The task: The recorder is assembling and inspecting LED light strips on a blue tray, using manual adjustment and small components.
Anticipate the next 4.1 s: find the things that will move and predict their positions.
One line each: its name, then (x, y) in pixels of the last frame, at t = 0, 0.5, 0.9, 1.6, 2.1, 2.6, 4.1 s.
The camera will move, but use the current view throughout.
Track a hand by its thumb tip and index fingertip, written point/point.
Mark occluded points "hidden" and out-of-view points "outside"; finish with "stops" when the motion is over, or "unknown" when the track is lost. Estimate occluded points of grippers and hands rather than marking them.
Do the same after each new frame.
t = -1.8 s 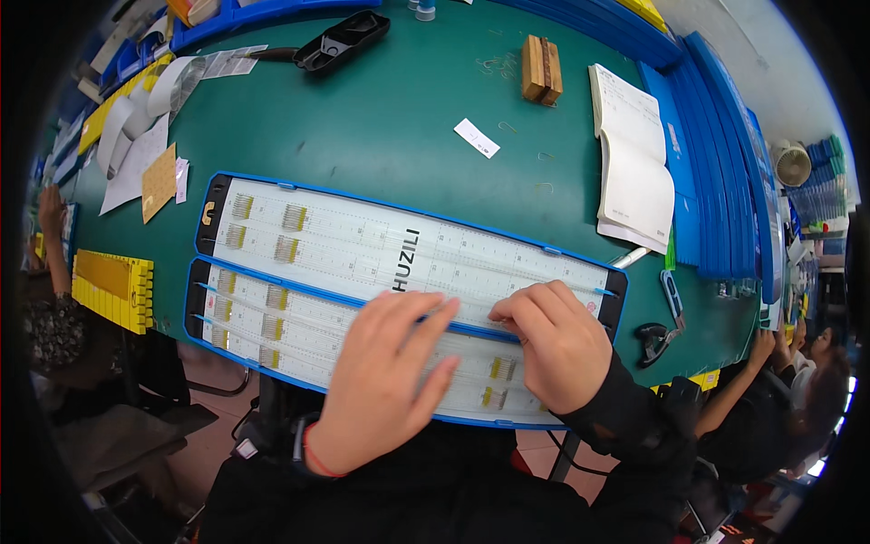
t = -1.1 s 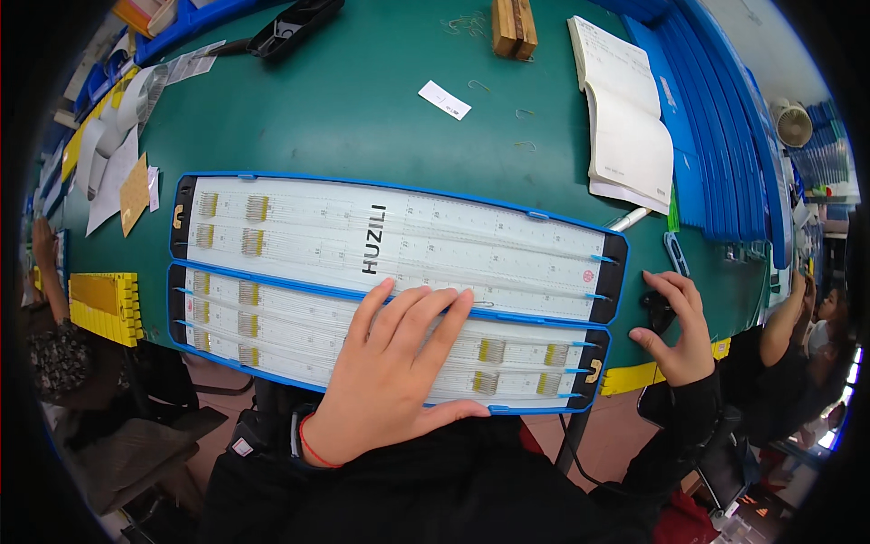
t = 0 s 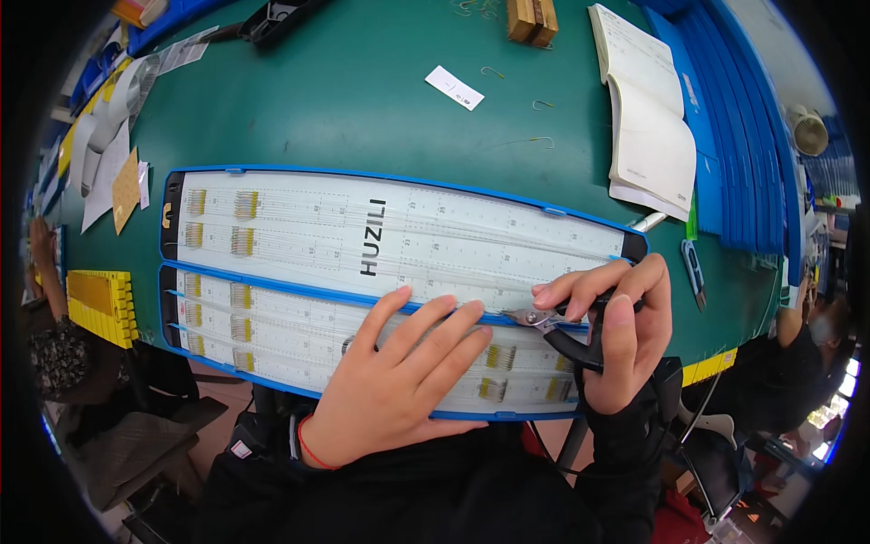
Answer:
black-handled cutting pliers: (574, 333) (571, 332) (577, 331) (578, 335) (579, 332) hidden (688, 343)
left hand: (479, 416)/(478, 333) (478, 418)/(481, 336) (477, 419)/(475, 341) (475, 419)/(470, 342) (476, 417)/(471, 345) (482, 419)/(476, 345) (516, 378)/(534, 321)
right hand: (609, 298)/(615, 302) (622, 308)/(620, 303) (624, 301)/(629, 306) (633, 296)/(636, 304) (623, 304)/(632, 305) (564, 145)/(566, 133) (665, 309)/(703, 286)

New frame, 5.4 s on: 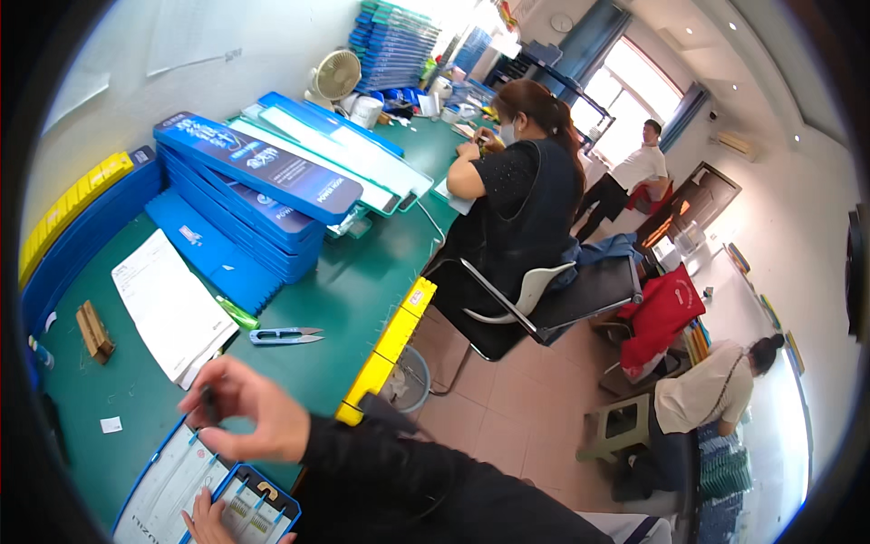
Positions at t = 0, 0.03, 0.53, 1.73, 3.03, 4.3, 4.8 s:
black-handled cutting pliers: (208, 405) (199, 411) (209, 437) (234, 456) stops
left hand: (279, 533)/(218, 498) (280, 533)/(219, 499) (298, 531)/(234, 501) (300, 535)/(240, 514) (296, 531)/(246, 527) (287, 532)/(263, 537) (300, 531)/outside
right hand: (221, 430)/(206, 376) (209, 438)/(192, 386) (217, 381)/(207, 395) (228, 380)/(221, 413) (236, 385)/(220, 420) (223, 391)/(223, 427) (232, 388)/(226, 424)

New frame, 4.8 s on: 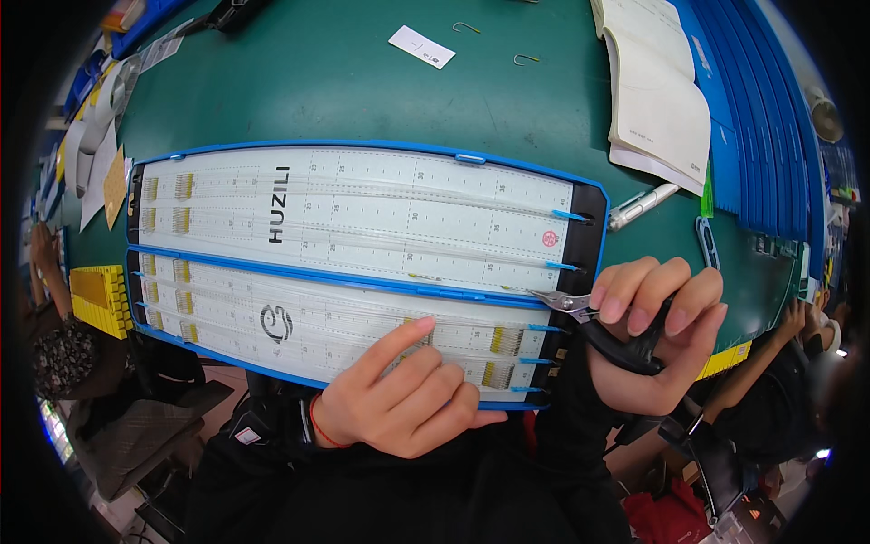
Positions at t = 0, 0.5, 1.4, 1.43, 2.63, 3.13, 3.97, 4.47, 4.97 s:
left hand: (499, 409)/(446, 394) (499, 410)/(455, 390) (499, 411)/(458, 357) (498, 410)/(456, 357) (501, 410)/(451, 364) (501, 409)/(450, 365) (497, 412)/(455, 364) (503, 405)/(455, 348) (501, 408)/(455, 354)

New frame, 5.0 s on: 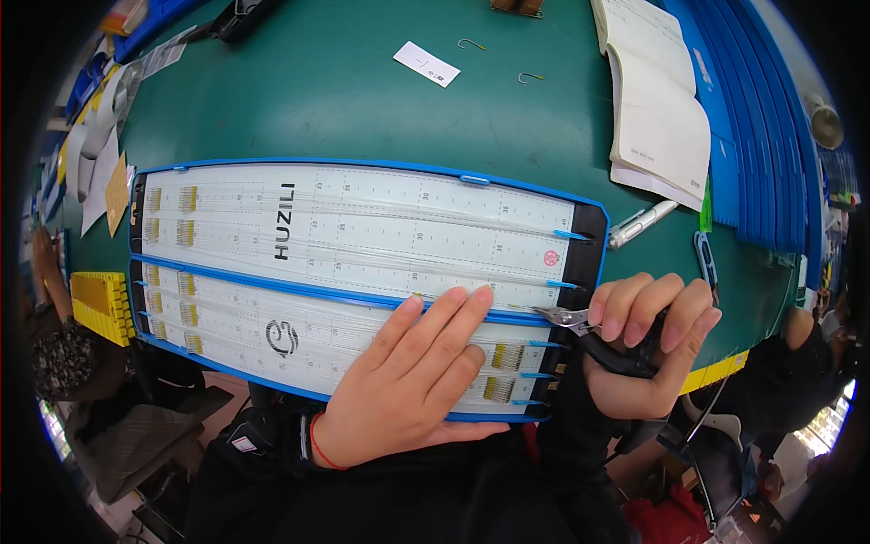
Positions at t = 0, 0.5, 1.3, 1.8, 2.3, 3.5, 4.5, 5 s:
black-handled cutting pliers: (604, 340) (599, 341) (543, 365) (512, 336) (504, 336) (675, 283) stops
right hand: (725, 316)/(671, 331) (721, 314)/(666, 332) (626, 362)/(626, 332) (615, 295)/(586, 303) (611, 300)/(586, 309) (660, 348)/(700, 311) (698, 378)/(701, 378) outside

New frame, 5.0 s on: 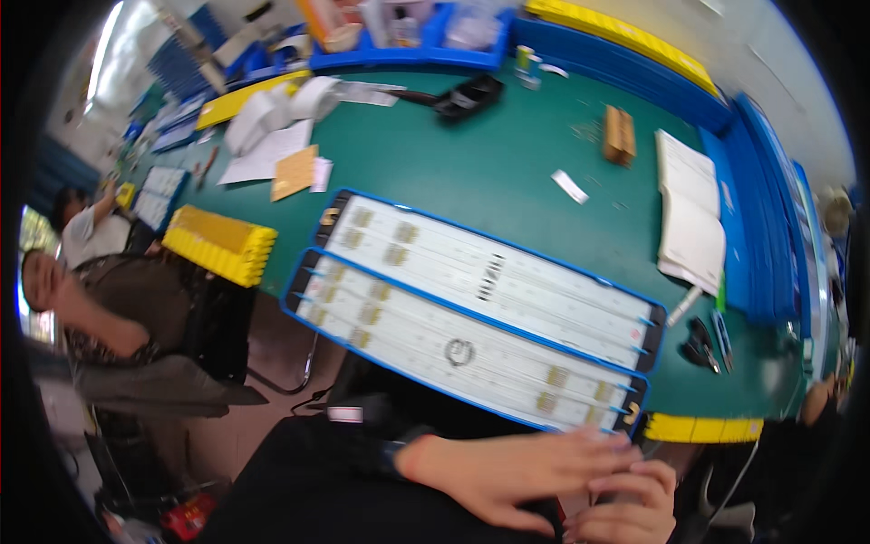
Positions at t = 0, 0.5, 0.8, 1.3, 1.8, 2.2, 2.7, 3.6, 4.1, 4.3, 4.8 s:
blue HUZILI fishing hook case: (476, 317) (476, 317) (476, 317) (476, 317) (469, 312) (465, 312) (459, 307) (448, 304) (462, 311) (485, 327) (479, 328)
left hand: (554, 525)/(594, 492) (413, 351)/(436, 377) (433, 308)/(456, 337) (437, 325)/(454, 317) (332, 253)/(331, 232) (345, 245)/(344, 238) (324, 239)/(328, 234) (323, 247)/(326, 225) (327, 269)/(334, 246) (345, 276)/(342, 240) (353, 276)/(342, 240)
right hand: (584, 530)/(594, 522) (753, 197)/(739, 186) (636, 214)/(637, 212) (461, 294)/(455, 280) (378, 238)/(380, 236) (374, 237)/(378, 233) (358, 248)/(362, 246) (352, 244)/(359, 242) (462, 252)/(447, 227) (571, 229)/(572, 216) (592, 220)/(590, 210)

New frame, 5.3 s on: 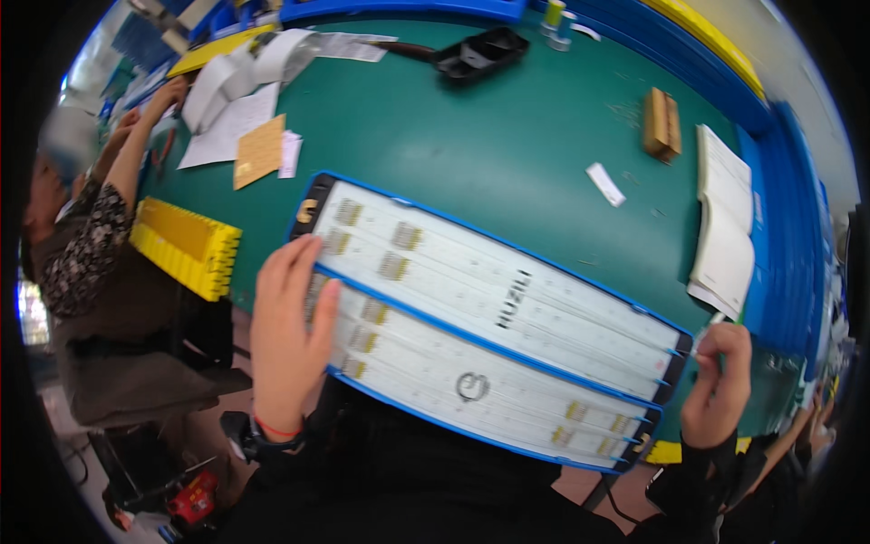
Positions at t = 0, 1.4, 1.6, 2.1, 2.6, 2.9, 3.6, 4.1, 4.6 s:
black-handled cutting pliers: hidden (715, 373) (715, 373) (715, 373) (713, 391) (653, 393) (650, 399) stops
blue HUZILI fishing hook case: (485, 343) (485, 343) (505, 353) stops
left hand: (331, 286)/(316, 243) (405, 311)/(385, 254) (561, 416)/(574, 352) (558, 438)/(579, 373) (551, 474)/(567, 391) (552, 462)/(560, 396) (543, 461)/(551, 405) (550, 454)/(546, 407) (552, 453)/(538, 414)
right hand: (705, 358)/(704, 349) (635, 386)/(634, 376) (617, 376)/(618, 365) (697, 387)/(727, 351) (729, 412)/(750, 354) (694, 381)/(691, 374) (693, 376)/(689, 387) (683, 380)/(687, 383) (690, 377)/(686, 386)

